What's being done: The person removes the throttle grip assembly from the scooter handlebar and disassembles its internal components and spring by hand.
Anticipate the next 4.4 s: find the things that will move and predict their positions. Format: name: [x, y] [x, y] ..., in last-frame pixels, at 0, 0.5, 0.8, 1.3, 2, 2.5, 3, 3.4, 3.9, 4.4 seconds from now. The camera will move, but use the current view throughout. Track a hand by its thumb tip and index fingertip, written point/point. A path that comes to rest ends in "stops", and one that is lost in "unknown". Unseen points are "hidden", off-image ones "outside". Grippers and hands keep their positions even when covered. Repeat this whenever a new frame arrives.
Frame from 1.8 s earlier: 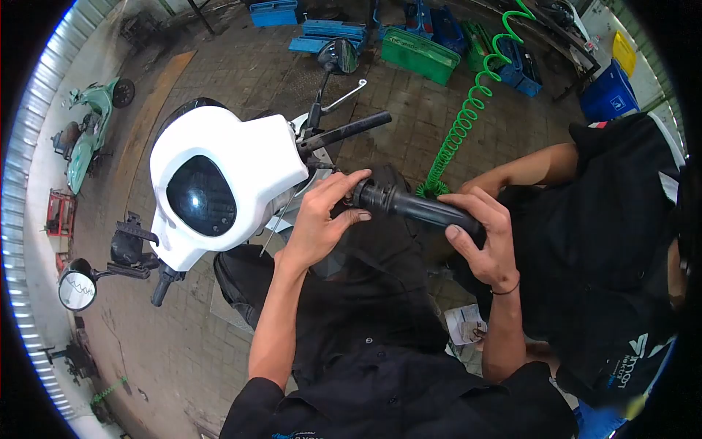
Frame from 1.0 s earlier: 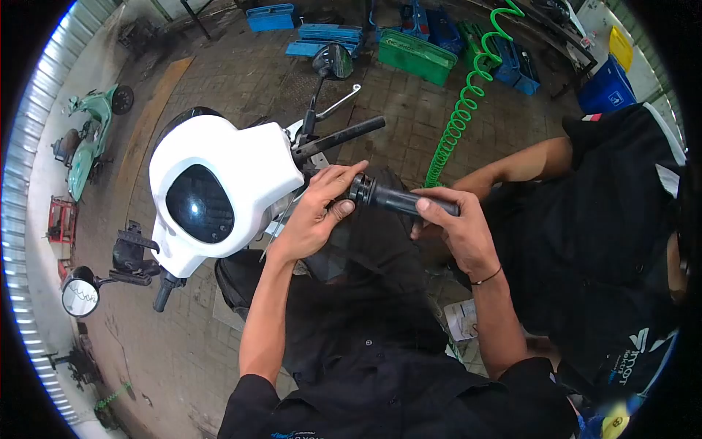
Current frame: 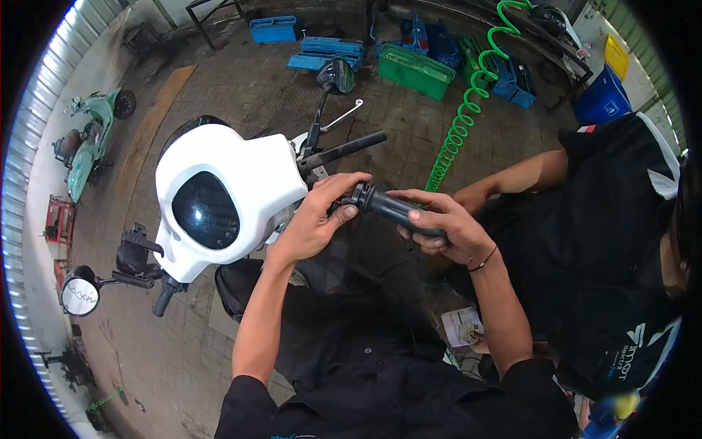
black throttle grip tube: [400, 212] [395, 209] [390, 206] [388, 198] [398, 197] [405, 198] [409, 201] [400, 201] [388, 198] [390, 198]
left hand: [363, 214]/[366, 176] [362, 206]/[359, 176] [363, 200]/[359, 176] [361, 192]/[362, 181] [363, 202]/[356, 172] [364, 203]/[357, 172] [369, 209]/[363, 171] [365, 211]/[360, 175] [360, 202]/[357, 179] [359, 200]/[356, 177]
right hand: [413, 211]/[389, 197] [398, 231]/[382, 193] [396, 228]/[378, 185] [406, 217]/[368, 193] [425, 192]/[419, 179] [419, 199]/[417, 185] [416, 204]/[414, 190] [399, 224]/[395, 198] [399, 214]/[389, 184] [394, 217]/[388, 182]

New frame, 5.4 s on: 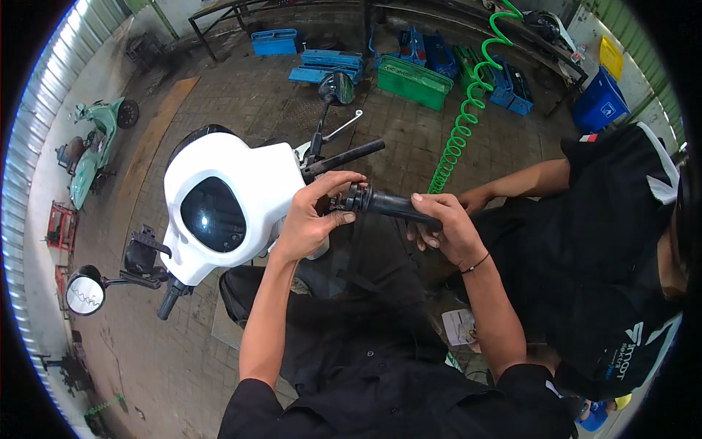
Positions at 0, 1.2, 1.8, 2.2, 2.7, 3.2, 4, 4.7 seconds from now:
black throttle grip tube: [400, 207] [411, 224] [415, 233] [423, 228] [415, 220] [414, 201] [406, 200] [393, 202]
left hand: [363, 223]/[363, 179] [349, 233]/[357, 182] [351, 234]/[356, 187] [357, 231]/[360, 180] [358, 232]/[368, 181] [364, 216]/[364, 174] [362, 213]/[360, 174] [367, 207]/[365, 179]
right hand: [417, 196]/[406, 216] [429, 217]/[410, 224] [417, 248]/[424, 221] [421, 242]/[435, 216] [412, 234]/[425, 209] [415, 206]/[422, 192] [410, 210]/[408, 189] [403, 221]/[385, 183]

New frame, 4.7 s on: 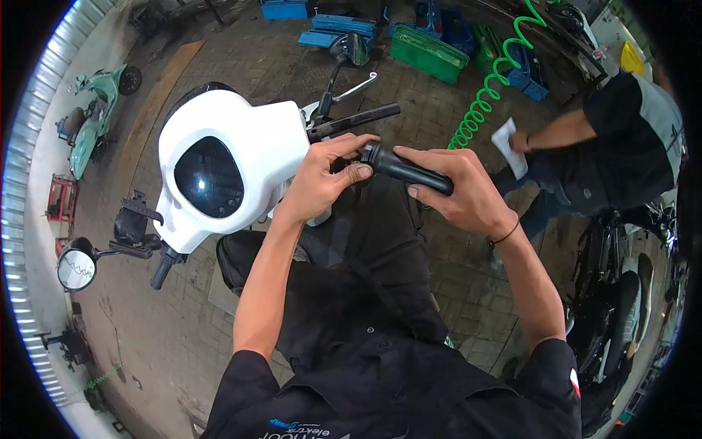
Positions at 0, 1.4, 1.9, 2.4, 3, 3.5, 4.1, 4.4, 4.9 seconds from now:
black throttle grip tube: [408, 171] [400, 165] [404, 155] [403, 157] [397, 161] [397, 160] [400, 160] [393, 164] [387, 154]
black wired throttle housing: [361, 155] [357, 150] [359, 146] [358, 146] [350, 147] stops
left hand: [379, 175]/[377, 144] [367, 149]/[371, 137] [369, 149]/[371, 129] [365, 148]/[372, 126] [353, 139]/[367, 129] [353, 139]/[367, 129] [349, 136]/[368, 129] [351, 138]/[369, 137] [350, 130]/[370, 136]
right hand: [417, 193]/[401, 150] [412, 185]/[392, 142] [416, 179]/[397, 146] [417, 184]/[399, 151] [407, 182]/[387, 139] [407, 182]/[388, 138] [412, 186]/[394, 142] [409, 185]/[383, 143] [416, 180]/[376, 148]

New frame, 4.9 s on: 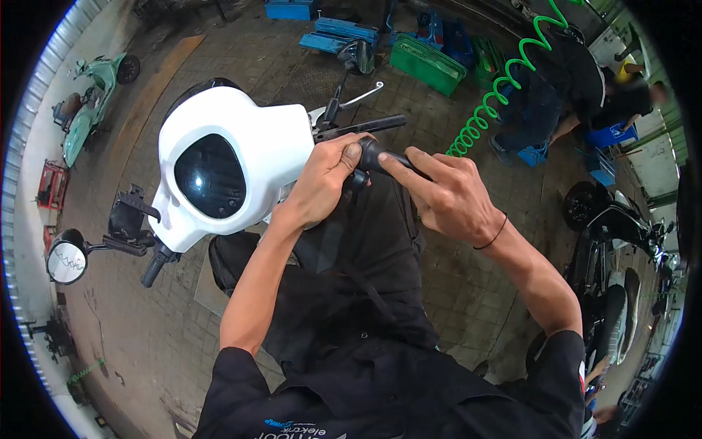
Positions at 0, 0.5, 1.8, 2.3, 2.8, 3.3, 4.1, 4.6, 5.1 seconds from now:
black throttle grip tube: [395, 166] [394, 165] [399, 164] [404, 161] [405, 159] [417, 177] [408, 270] [364, 288] [349, 298]
black wired throttle housing: [356, 158] [355, 161] [356, 157] [354, 158] [354, 157] [358, 166] [360, 215] [366, 208] [366, 208]
left hand: [362, 140]/[378, 146] [363, 136]/[378, 150] [366, 155]/[370, 141] [367, 158]/[369, 141] [361, 156]/[367, 141] [364, 178]/[367, 149] [353, 251]/[368, 224] [362, 309]/[357, 291] [330, 288]/[336, 289]
right hand: [420, 192]/[386, 159] [414, 182]/[383, 166] [411, 183]/[400, 146] [410, 191]/[403, 153] [408, 178]/[406, 142] [422, 175]/[421, 175] [418, 292]/[400, 267] [380, 309]/[366, 278] [376, 280]/[371, 267]

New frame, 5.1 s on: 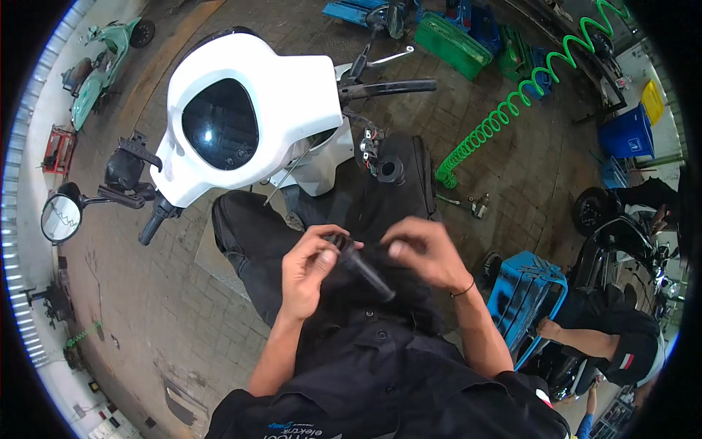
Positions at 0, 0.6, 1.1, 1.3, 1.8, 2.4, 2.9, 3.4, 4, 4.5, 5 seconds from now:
black throttle grip tube: [362, 267] [324, 254] [342, 190] [362, 205] [349, 230] [343, 235] [349, 223] [319, 184] [322, 185] [317, 194] [298, 210]
black wired throttle housing: [389, 169] [396, 192] [406, 186] [404, 183] [380, 183] [368, 201] [388, 195] [345, 171] [345, 158] [349, 156] [354, 153]
left hand: [342, 254]/[348, 256] [318, 222]/[327, 220] [364, 167]/[359, 145] [384, 190]/[379, 159] [382, 218]/[367, 192] [364, 223]/[354, 208] [361, 184]/[368, 187] [336, 191]/[336, 180] [342, 183]/[339, 190] [334, 185]/[336, 195] [312, 187]/[319, 197]
right hand: [391, 250]/[387, 236] [379, 204]/[399, 188] [392, 195]/[407, 174] [417, 186]/[417, 174] [391, 186]/[394, 177] [366, 216]/[377, 198] [383, 196]/[386, 182] [358, 175]/[345, 169] [357, 189]/[352, 177] stops

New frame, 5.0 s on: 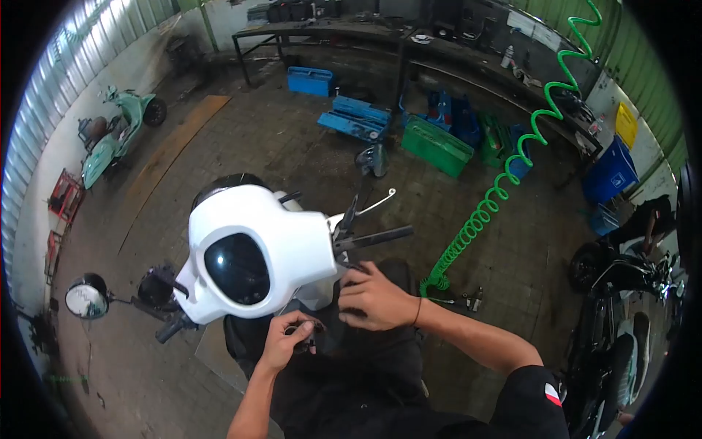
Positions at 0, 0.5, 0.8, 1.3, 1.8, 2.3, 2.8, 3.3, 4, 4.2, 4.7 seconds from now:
black throttle grip tube: [303, 338] [312, 357] [305, 362] [324, 360] [318, 356] [287, 352] [262, 342] [271, 379] [269, 396] [254, 392] [183, 392]
black wired throttle housing: [346, 300] [350, 300] [350, 300] [364, 297] [348, 304] hidden hidden hidden hidden hidden hidden
left hand: [313, 322]/[319, 327] [310, 343]/[323, 348] [301, 345]/[310, 354] [325, 343]/[329, 346] [314, 344]/[317, 342] [277, 337]/[274, 328] [249, 337]/[254, 341] [272, 375]/[269, 374] [269, 393]/[269, 392] [254, 389]/[254, 389] [181, 391]/[186, 388]
right hand: [346, 323]/[349, 314] [347, 296]/[348, 301] [351, 293]/[350, 301] [385, 289]/[376, 288] [337, 362]/[331, 334] [291, 354]/[282, 336] [263, 346]/[258, 334] [316, 331]/[318, 330] [315, 354]/[314, 338] [286, 366]/[279, 353] [182, 395]/[180, 389]

